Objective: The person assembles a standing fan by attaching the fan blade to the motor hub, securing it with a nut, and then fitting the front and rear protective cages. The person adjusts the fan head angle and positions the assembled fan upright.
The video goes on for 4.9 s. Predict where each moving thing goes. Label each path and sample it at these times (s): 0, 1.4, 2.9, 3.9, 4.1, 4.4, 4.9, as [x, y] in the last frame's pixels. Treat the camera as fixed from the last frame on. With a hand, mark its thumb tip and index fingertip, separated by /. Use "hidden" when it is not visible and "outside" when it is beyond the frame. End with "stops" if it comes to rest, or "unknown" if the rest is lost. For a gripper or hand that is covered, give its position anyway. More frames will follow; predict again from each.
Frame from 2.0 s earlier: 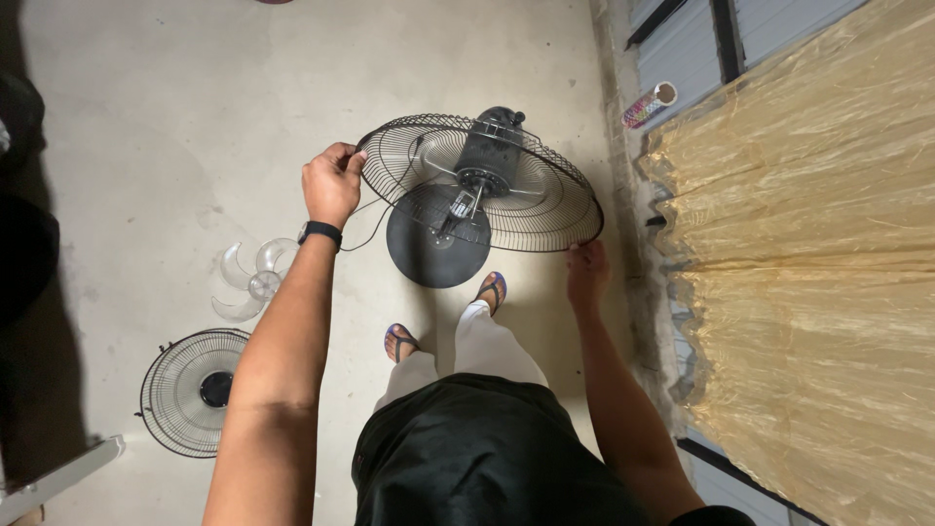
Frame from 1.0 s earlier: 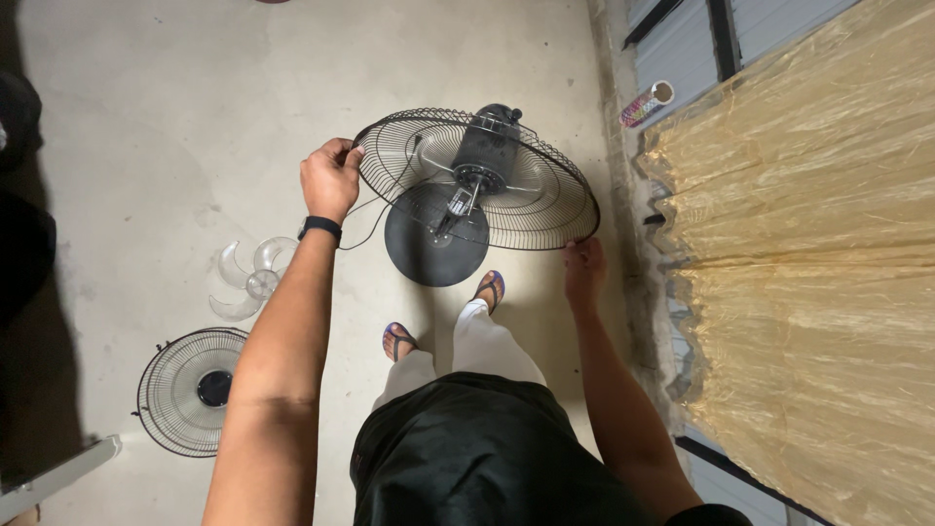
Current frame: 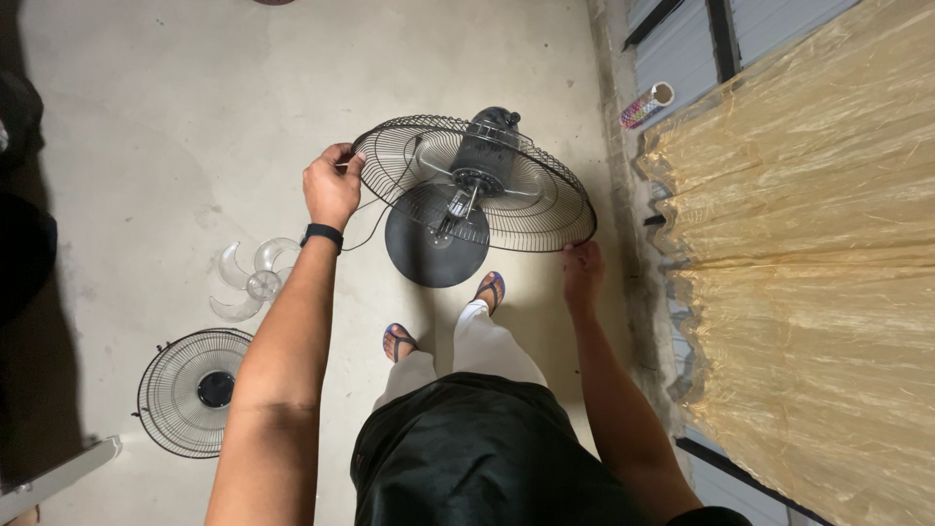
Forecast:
black wire rear fan cage: [475, 183] [410, 163] stops
black plastic lock nut: hidden [296, 383] hidden [352, 314] [365, 325] [378, 317] [396, 262]
left hand: [361, 154]/[353, 149] [381, 300]/[358, 298] [328, 303]/[319, 306] [359, 311]/[345, 315] [371, 326]/[355, 324] [389, 320]/[367, 316] [412, 261]/[387, 253]
right hand: [567, 248]/[571, 255] [532, 302]/[539, 302] [430, 326]/[436, 328] [427, 330]/[432, 328] [433, 326]/[438, 323] [463, 309]/[468, 303] [493, 281]/[499, 280]

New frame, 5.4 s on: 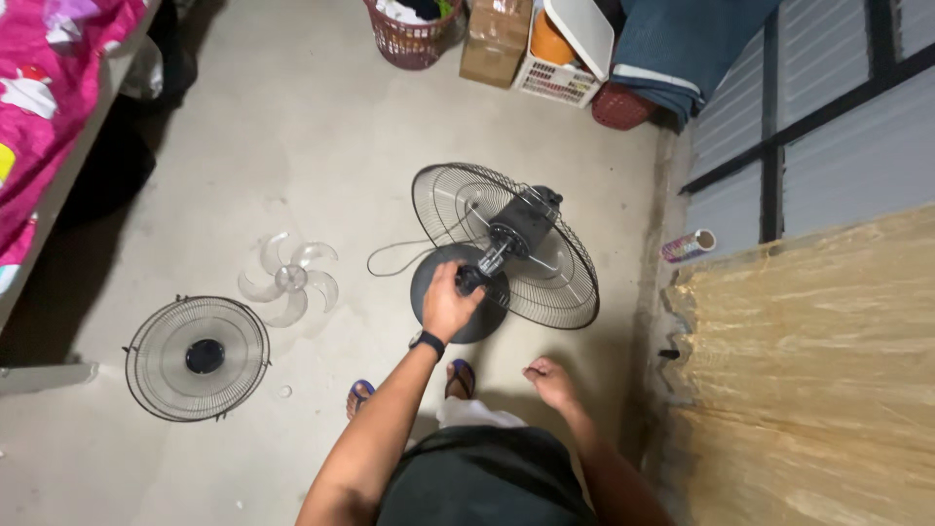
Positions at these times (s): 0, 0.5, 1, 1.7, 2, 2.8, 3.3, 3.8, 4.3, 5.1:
black plastic lock nut: [467, 278] [472, 243] [473, 241] [478, 238] stops
left hand: [480, 288]/[462, 263] [486, 254]/[464, 236] [490, 249]/[467, 233] [493, 246]/[470, 229] [493, 242]/[469, 233] [485, 235]/[471, 236] [491, 238]/[464, 220] [483, 231]/[470, 235] [477, 224]/[471, 233] [490, 237]/[471, 228]
right hand: [519, 367]/[524, 371] [521, 365]/[525, 368] [556, 327]/[556, 335] [514, 194]/[526, 173] stops

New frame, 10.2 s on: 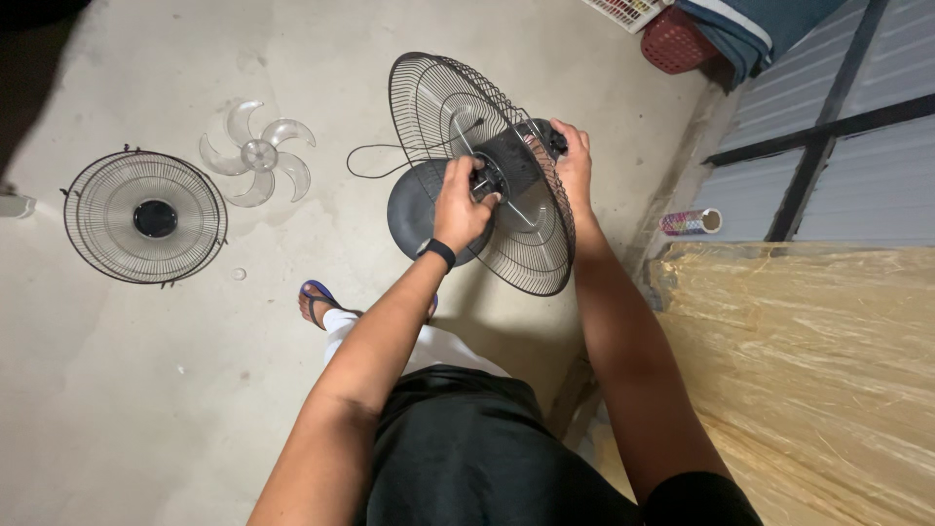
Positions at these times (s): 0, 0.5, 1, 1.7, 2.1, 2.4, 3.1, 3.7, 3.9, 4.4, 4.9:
black plastic lock nut: [484, 180] [487, 181] [490, 184] [487, 176] [486, 176] [486, 176] [485, 176] [484, 176] [484, 176] [485, 178] [492, 226]
left hand: [496, 199]/[478, 169] [481, 167]/[486, 185] [487, 174]/[479, 181] [491, 181]/[477, 175] [493, 183]/[476, 174] [493, 185]/[476, 173] [494, 187]/[477, 177] [494, 186]/[476, 175] [494, 186]/[476, 175] [494, 189]/[475, 174] [453, 236]/[435, 244]

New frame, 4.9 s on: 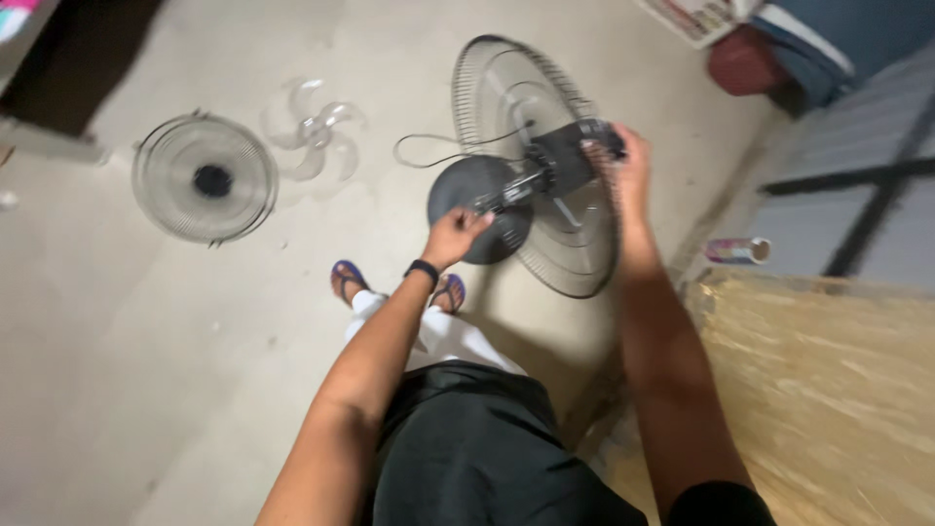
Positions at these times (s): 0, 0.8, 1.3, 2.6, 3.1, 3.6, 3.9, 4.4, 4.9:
clear plastic fan blade: [314, 131] [314, 131] hidden hidden hidden hidden [333, 134] [349, 224] [395, 281]
left hand: [488, 220]/[469, 226] [287, 376]/[280, 385] [292, 300]/[284, 303] unknown
right hand: [591, 142]/[616, 123] [505, 354]/[504, 354] [376, 315]/[381, 308] [363, 284]/[367, 282] [363, 285]/[367, 284] [361, 282]/[367, 282] [374, 290]/[379, 290] [408, 288]/[414, 277] [460, 322]/[458, 310]

